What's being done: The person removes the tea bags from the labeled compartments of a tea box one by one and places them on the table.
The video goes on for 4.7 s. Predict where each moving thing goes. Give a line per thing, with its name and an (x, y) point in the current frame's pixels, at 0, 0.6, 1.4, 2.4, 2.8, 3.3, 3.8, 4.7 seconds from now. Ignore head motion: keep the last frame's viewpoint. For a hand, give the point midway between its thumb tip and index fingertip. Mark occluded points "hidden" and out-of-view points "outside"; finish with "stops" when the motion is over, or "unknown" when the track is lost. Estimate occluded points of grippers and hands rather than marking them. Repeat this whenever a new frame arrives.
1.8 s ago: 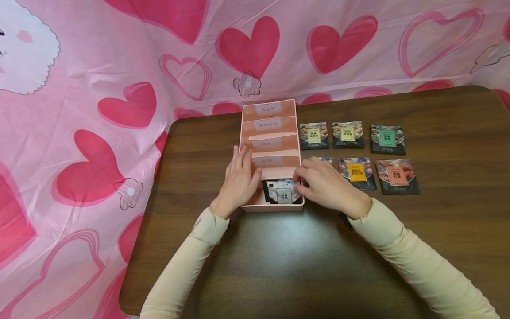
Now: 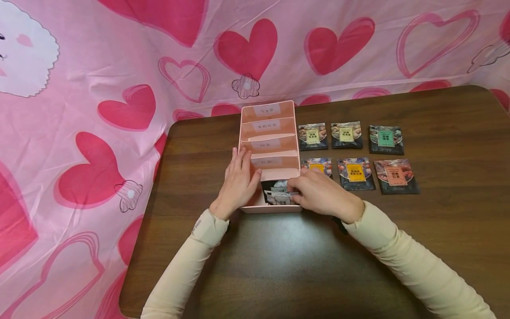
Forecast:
white and black tea bag packet: (279, 190) (279, 189) (280, 179) (302, 162) (317, 158) (330, 166) (327, 198) (324, 214)
right hand: (292, 200) (292, 192) (292, 177) (318, 159) (336, 155) (344, 160) (337, 190) (332, 204)

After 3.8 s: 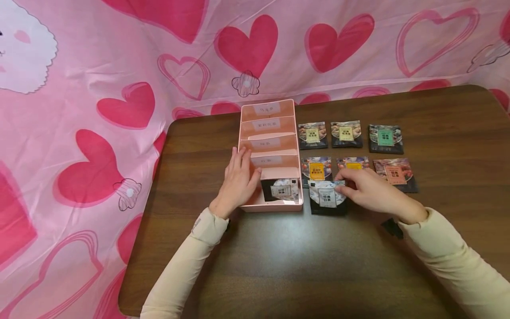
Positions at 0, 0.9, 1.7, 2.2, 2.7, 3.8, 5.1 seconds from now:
white and black tea bag packet: (328, 197) (324, 213) stops
right hand: (337, 189) (332, 203) (333, 202) (333, 202) (334, 196) (288, 188) (290, 180)

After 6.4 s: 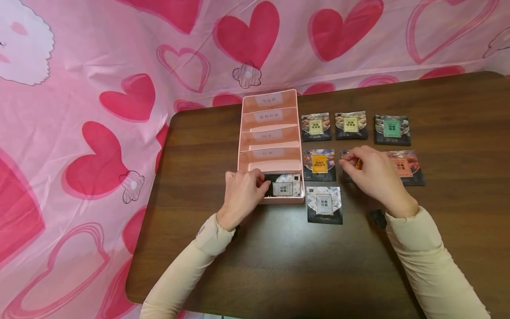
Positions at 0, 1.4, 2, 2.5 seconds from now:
white and black tea bag packet: (282, 185) (280, 176) (291, 172) (366, 222)
left hand: (267, 183) (261, 174) (271, 188) (346, 241)
right hand: (344, 163) (389, 144) (408, 143) (355, 182)

